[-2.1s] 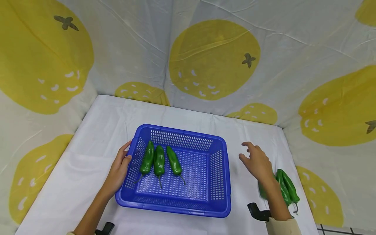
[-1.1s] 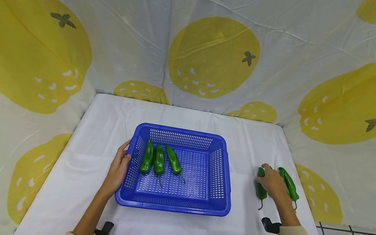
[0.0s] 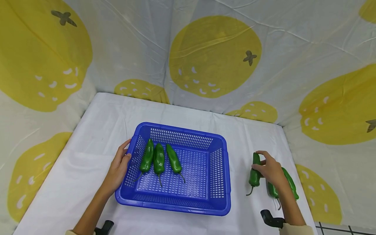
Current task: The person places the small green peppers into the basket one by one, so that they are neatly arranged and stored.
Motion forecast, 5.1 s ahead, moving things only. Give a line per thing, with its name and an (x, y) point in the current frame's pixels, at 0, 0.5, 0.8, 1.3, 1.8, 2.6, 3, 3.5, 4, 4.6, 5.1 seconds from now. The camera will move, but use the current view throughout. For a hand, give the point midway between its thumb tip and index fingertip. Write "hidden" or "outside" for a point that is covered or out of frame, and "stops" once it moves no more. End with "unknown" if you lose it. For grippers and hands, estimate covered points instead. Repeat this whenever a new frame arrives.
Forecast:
small green pepper: (255, 170) (248, 163) (241, 159) (222, 154) (201, 155) (186, 162) (179, 165) stops
right hand: (259, 160) (251, 152) (243, 146) (224, 141) (200, 143) (183, 153) (179, 155) (182, 152) (195, 149) (237, 146) (266, 161)

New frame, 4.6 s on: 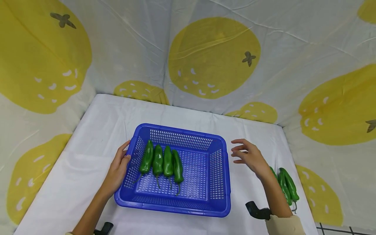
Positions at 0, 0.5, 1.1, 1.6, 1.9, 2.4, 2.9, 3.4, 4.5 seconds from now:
small green pepper: (274, 176) (274, 176) (273, 182) (271, 181) (269, 183) (270, 183) (270, 181) (270, 176) (250, 159)
right hand: (237, 147) (266, 162) (279, 172) (277, 176) (274, 178) (276, 178) (277, 176) (276, 171) (255, 152)

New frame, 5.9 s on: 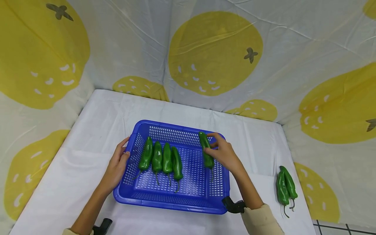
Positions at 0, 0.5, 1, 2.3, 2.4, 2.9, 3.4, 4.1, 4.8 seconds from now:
small green pepper: (207, 151) (198, 154) (191, 160) (186, 164) stops
right hand: (209, 143) (199, 146) (191, 153) (197, 148) (200, 146) (224, 140) (264, 152) (288, 176) (288, 184)

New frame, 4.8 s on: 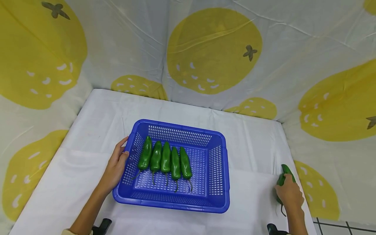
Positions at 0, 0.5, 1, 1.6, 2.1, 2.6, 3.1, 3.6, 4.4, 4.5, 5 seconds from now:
small green pepper: (280, 188) (280, 187) (279, 185) (267, 173) (259, 163) (248, 153) (229, 148) (215, 150) (199, 156) (198, 158) (195, 163)
right hand: (288, 183) (289, 181) (288, 178) (275, 166) (265, 155) (254, 145) (234, 141) (218, 143) (201, 149) (199, 150) (197, 156)

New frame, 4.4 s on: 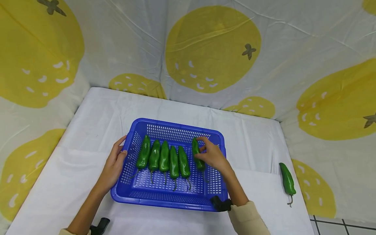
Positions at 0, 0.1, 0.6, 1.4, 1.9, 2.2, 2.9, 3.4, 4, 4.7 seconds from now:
small green pepper: (197, 155) (196, 157) (193, 162) stops
small green pepper: (287, 180) (287, 180) (287, 180) (287, 180) (287, 180) (287, 180) (289, 174) (288, 174) (288, 171) (282, 160)
right hand: (199, 148) (198, 149) (196, 155) (215, 140) (256, 141) (280, 156) (294, 174) (294, 177) (293, 173) (287, 159)

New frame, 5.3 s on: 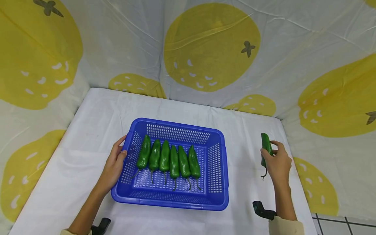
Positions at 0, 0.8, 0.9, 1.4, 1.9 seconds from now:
small green pepper: (266, 149) (241, 144) (238, 144) (222, 146) (206, 151)
right hand: (273, 145) (246, 139) (243, 139) (225, 140) (208, 146)

